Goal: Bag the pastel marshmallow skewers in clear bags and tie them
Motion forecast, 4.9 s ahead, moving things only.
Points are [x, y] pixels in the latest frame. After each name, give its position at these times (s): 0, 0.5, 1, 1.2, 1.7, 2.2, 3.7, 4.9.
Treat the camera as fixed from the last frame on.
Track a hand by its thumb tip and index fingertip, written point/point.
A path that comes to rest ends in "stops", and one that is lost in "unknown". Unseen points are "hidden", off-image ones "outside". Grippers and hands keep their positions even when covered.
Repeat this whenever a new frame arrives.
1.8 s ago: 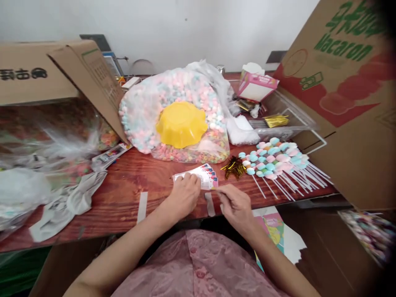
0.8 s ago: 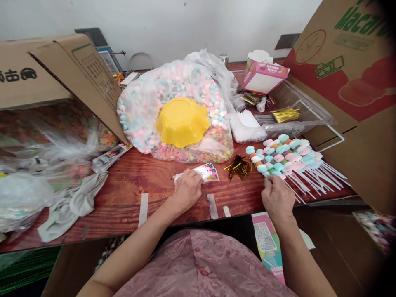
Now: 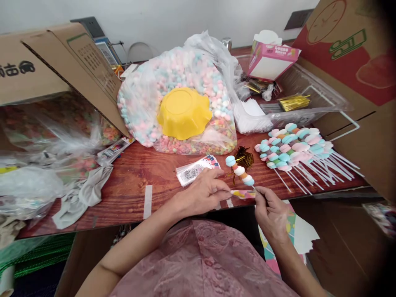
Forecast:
blue and white marshmallow skewer: [240, 172] [249, 173] [283, 161] [282, 160] [260, 171] [222, 188] [199, 164] [205, 163]
clear printed candy bag: [236, 195] [244, 182] [253, 188] [246, 186] [199, 185] [195, 183] [200, 186] [198, 186]
left hand: [227, 192]/[230, 196] [233, 182]/[233, 190] [242, 183]/[243, 191] [238, 181]/[240, 187] [194, 183]/[196, 186] [190, 183]/[192, 188] [196, 188]/[198, 190] [193, 188]/[194, 193]
right hand: [255, 193]/[251, 191] [267, 193]/[263, 191] [280, 185]/[279, 185] [279, 185]/[279, 186] [265, 192]/[263, 191] [248, 199]/[245, 197] [207, 182]/[206, 186] [218, 182]/[214, 186]

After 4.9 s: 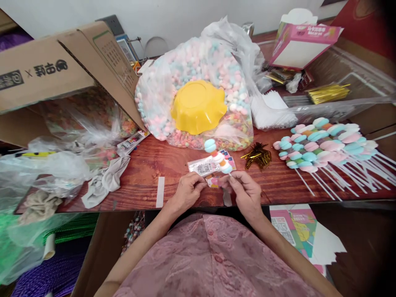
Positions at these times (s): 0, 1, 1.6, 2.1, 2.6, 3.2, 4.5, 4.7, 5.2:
blue and white marshmallow skewer: [219, 158] [243, 188] [244, 194] [243, 193] [242, 192] [237, 192] [232, 192] [236, 193] [231, 194]
clear printed candy bag: [210, 181] [213, 187] [215, 186] [215, 187] [215, 186] [214, 188] [213, 190] stops
left hand: [205, 183]/[206, 187] [208, 186]/[208, 189] [209, 186]/[210, 187] [209, 186]/[211, 188] [209, 186]/[211, 187] [209, 187]/[213, 188] [210, 189]/[213, 193] [210, 188]/[212, 193] [205, 188]/[210, 193]
right hand: [232, 178]/[227, 181] [287, 191]/[275, 192] [281, 204]/[273, 202] [294, 202]/[277, 200] [285, 197]/[271, 196] [279, 203]/[264, 200] [277, 202]/[260, 198] [278, 200]/[263, 198] [261, 200]/[255, 204]

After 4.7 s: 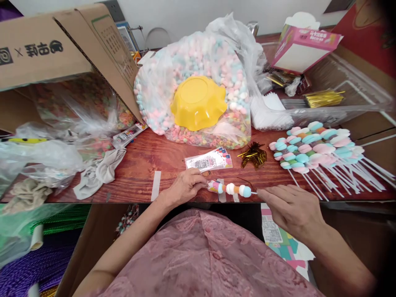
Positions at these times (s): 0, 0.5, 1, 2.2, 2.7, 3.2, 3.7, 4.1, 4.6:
blue and white marshmallow skewer: [231, 189] [226, 190] [221, 190] [211, 189] [205, 189] [219, 172] [199, 171] [184, 171] [179, 169]
clear printed candy bag: [210, 186] [208, 188] [207, 188] [194, 179] [191, 182] [203, 156] [173, 156] [169, 154] [160, 155]
left hand: [205, 184]/[207, 189] [200, 183]/[205, 189] [201, 186]/[204, 191] [201, 181]/[201, 179] [198, 188]/[203, 182] [201, 184]/[182, 151] [176, 144]/[186, 158] [177, 157]/[178, 163] [164, 164]/[173, 167]
right hand: [270, 196]/[256, 195] [254, 197]/[248, 200] [256, 196]/[244, 193] [236, 203]/[234, 207] [235, 197]/[228, 199] [237, 191]/[233, 190] [217, 188]/[215, 191] [206, 188]/[204, 187] [198, 183]/[201, 191]

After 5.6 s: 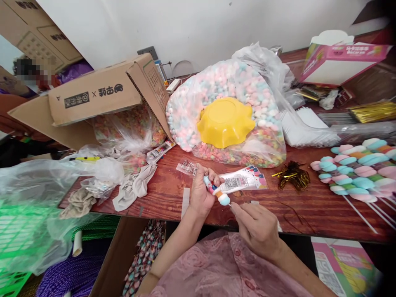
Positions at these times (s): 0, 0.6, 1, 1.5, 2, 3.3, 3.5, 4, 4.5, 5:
blue and white marshmallow skewer: [215, 190] [214, 194] [213, 189] [213, 186] [212, 190] [216, 186] [218, 186] [237, 184] [250, 217] [247, 204]
clear printed candy bag: [201, 177] [201, 178] [202, 178] [203, 180] [204, 181] [212, 180] [213, 180] [237, 181] [250, 217] [247, 204]
left hand: [197, 161]/[205, 177] [199, 165]/[206, 180] [211, 172]/[213, 185] [207, 170]/[211, 178] [206, 172]/[211, 185] [226, 181]/[227, 201] [233, 185]/[236, 203] [251, 216]/[241, 227] [233, 218]/[233, 223] [243, 214]/[236, 226]
right hand: [238, 211]/[230, 207] [235, 212]/[231, 220] [230, 206]/[227, 212] [232, 199]/[227, 203] [230, 202]/[231, 211] [230, 213]/[234, 226] [230, 211]/[232, 224] [256, 212]/[245, 205] [246, 224]/[257, 228] [251, 206]/[234, 195]

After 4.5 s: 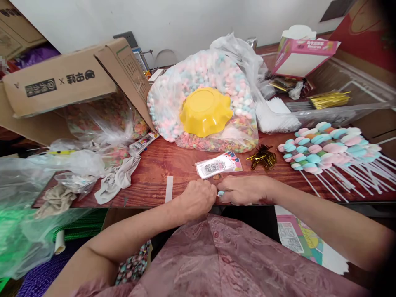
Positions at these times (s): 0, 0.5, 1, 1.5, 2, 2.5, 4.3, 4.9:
blue and white marshmallow skewer: [224, 194] [221, 182] [224, 198] [227, 181] [233, 172] [234, 170] [261, 248] [243, 247]
clear printed candy bag: [224, 194] [221, 182] [224, 198] [228, 180] [233, 171] [235, 169] [261, 248] [243, 247]
gold twist tie: hidden hidden hidden hidden [253, 175] [219, 182] [232, 213] [219, 215]
left hand: [210, 197]/[211, 201] [217, 191]/[212, 203] [209, 202]/[217, 204] [216, 191]/[212, 201] [226, 185]/[223, 193] [224, 187]/[223, 196] [237, 230]/[224, 230] [217, 230]/[212, 221]
right hand: [219, 200]/[228, 202] [223, 184]/[209, 176] [224, 201]/[223, 200] [261, 194]/[260, 195] [257, 183]/[252, 183] [231, 187]/[219, 183] unknown

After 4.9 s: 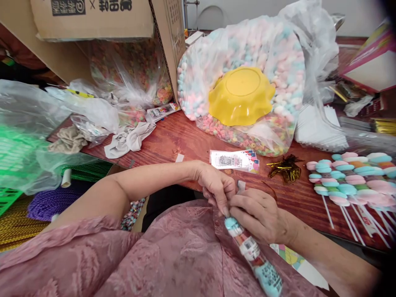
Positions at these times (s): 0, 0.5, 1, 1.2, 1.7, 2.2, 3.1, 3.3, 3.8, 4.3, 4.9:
blue and white marshmallow skewer: [250, 251] [237, 169] [241, 169] [235, 173] [181, 180] hidden hidden hidden hidden hidden hidden
clear printed candy bag: [250, 251] [237, 169] [241, 169] [235, 173] [181, 180] hidden hidden hidden hidden hidden hidden
gold twist tie: [230, 210] [248, 189] [257, 171] [252, 176] [177, 202] hidden hidden hidden hidden hidden hidden
pink and blue marshmallow skewer: hidden hidden hidden hidden hidden hidden outside outside [278, 177] [269, 180] [270, 188]
clear printed candy bag: hidden hidden hidden hidden [234, 159] [234, 159] [234, 157] [236, 157] [237, 161] [234, 163] [235, 172]
left hand: [227, 225]/[222, 214] [248, 216]/[239, 226] unknown
right hand: [238, 216]/[229, 218] [251, 179]/[252, 189] [253, 172]/[252, 181] [248, 175]/[248, 181] [200, 193]/[198, 194] [275, 187]/[268, 184] outside/[391, 216] outside [307, 200]/[303, 193] [322, 203]/[300, 193] [339, 218]/[306, 205]

